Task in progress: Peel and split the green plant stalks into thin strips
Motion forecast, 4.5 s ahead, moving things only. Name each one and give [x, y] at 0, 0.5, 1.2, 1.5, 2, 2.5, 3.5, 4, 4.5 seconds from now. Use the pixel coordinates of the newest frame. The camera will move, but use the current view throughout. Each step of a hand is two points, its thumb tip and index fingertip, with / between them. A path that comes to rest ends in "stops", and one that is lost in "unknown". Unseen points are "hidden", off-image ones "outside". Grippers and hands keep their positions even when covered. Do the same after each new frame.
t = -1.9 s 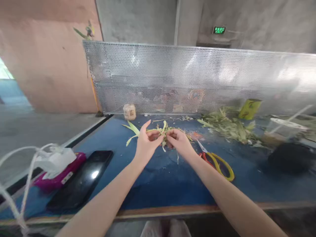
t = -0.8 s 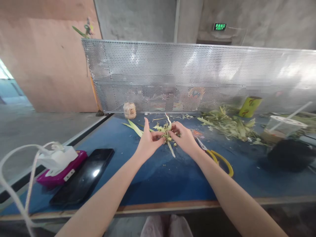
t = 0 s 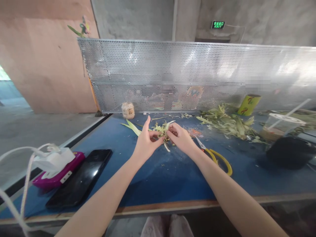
left hand: [166, 136]/[148, 116] [161, 133]/[144, 117] [163, 134]/[152, 123] [164, 134]/[152, 120] [165, 138]/[158, 116] [169, 138]/[156, 115] [162, 139]/[149, 117] [161, 140]/[152, 116] [163, 140]/[154, 115]
right hand: [168, 132]/[169, 133] [167, 139]/[157, 132] [167, 139]/[157, 135] [167, 136]/[159, 135] [163, 137]/[164, 126] [165, 133]/[163, 127] [165, 136]/[170, 141] [165, 136]/[170, 142] [164, 136]/[167, 139]

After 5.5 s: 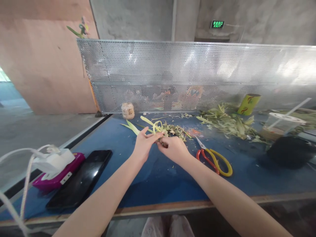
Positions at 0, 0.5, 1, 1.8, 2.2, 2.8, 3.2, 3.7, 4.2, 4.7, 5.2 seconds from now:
pale green split plant stalk: [157, 132] [149, 128] [158, 132] [162, 130] [162, 132] [162, 133] [161, 133] [158, 132] [153, 130] [159, 133] [161, 131]
left hand: [162, 132]/[147, 127] [154, 127]/[145, 119] [165, 134]/[148, 121] [163, 134]/[153, 121] [165, 135]/[151, 116] [167, 135]/[157, 121] [168, 136]/[160, 121] [162, 133]/[151, 120] [159, 131]/[141, 118] [167, 139]/[152, 118] [165, 138]/[152, 119]
right hand: [159, 144]/[162, 150] [158, 157]/[167, 167] [159, 138]/[163, 139] [165, 130]/[165, 134] [163, 136]/[162, 137] [164, 131]/[169, 134] [170, 126]/[174, 131] [163, 139]/[165, 142] [169, 134]/[169, 137] [163, 136]/[162, 142] [165, 130]/[174, 141]

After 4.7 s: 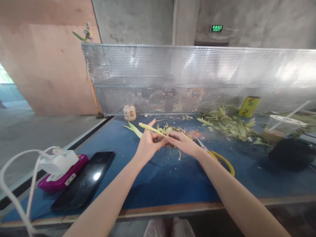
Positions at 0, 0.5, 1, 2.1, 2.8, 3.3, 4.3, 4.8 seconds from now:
left hand: [170, 141]/[155, 120] [168, 140]/[154, 121] [166, 138]/[157, 123] [166, 140]/[160, 125] [167, 140]/[156, 123] [168, 137]/[157, 126] [168, 136]/[154, 126] [166, 136]/[149, 124]
right hand: [166, 138]/[164, 144] [168, 132]/[176, 143] [169, 133]/[174, 143] [168, 135]/[166, 141] [165, 137]/[166, 140] [169, 133]/[170, 142] [167, 139]/[164, 132] [173, 139]/[167, 128]

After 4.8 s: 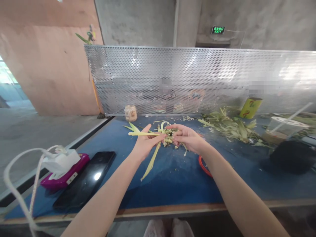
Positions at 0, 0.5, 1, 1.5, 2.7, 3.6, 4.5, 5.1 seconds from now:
pale green split plant stalk: [161, 135] [163, 134] [164, 137] [165, 136] [164, 135] [162, 134] [149, 127] [149, 130]
scissors with red and yellow handles: [207, 163] [207, 163] [207, 163] [207, 163] [207, 163] [207, 163] [214, 160] [176, 156]
left hand: [166, 136]/[149, 125] [162, 130]/[146, 120] [164, 131]/[148, 117] [168, 140]/[157, 125] [169, 137]/[162, 123] [166, 136]/[155, 123] [147, 122]/[147, 119] [149, 124]/[151, 123]
right hand: [173, 139]/[167, 129] [170, 138]/[163, 133] [163, 139]/[165, 149] [168, 135]/[167, 140] [168, 133]/[169, 141] [171, 129]/[168, 136] [210, 152]/[213, 150] [182, 163]/[186, 162]

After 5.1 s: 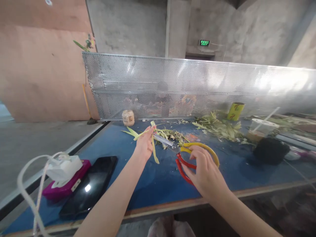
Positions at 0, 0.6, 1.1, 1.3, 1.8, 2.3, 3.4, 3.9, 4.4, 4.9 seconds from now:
scissors with red and yellow handles: [184, 151] [185, 151] [187, 149] [186, 150] [187, 150] [185, 161] [185, 161] [184, 160] [183, 157] [182, 158]
right hand: [186, 160]/[190, 159] [187, 158]/[188, 156] [188, 158]/[187, 154] [188, 157]/[187, 153] [189, 158]/[190, 157] [185, 166]/[189, 159] [183, 162]/[187, 158] [183, 161]/[189, 158] [181, 162]/[186, 154] [179, 164]/[185, 154]

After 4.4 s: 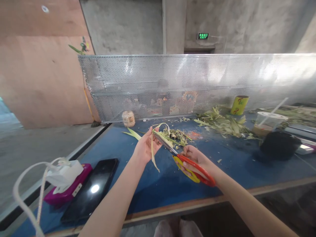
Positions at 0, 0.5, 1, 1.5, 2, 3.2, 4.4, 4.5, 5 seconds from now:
scissors with red and yellow handles: [182, 159] [182, 160] [181, 160] [181, 160] [180, 160] [181, 161] [185, 160] [185, 160] [198, 159]
left hand: [152, 128]/[157, 127] [152, 128]/[157, 126] [152, 128]/[157, 125] [153, 128]/[158, 125] [153, 130]/[158, 126] [155, 131]/[159, 125] [158, 130]/[160, 127] [158, 131]/[159, 128] [154, 130]/[149, 127]
right hand: [181, 163]/[187, 154] [180, 165]/[186, 154] [181, 167]/[186, 153] [184, 165]/[185, 155] [184, 165]/[185, 154] [188, 162]/[185, 156] [193, 160]/[184, 155] [193, 160]/[184, 155] [196, 165]/[198, 153]

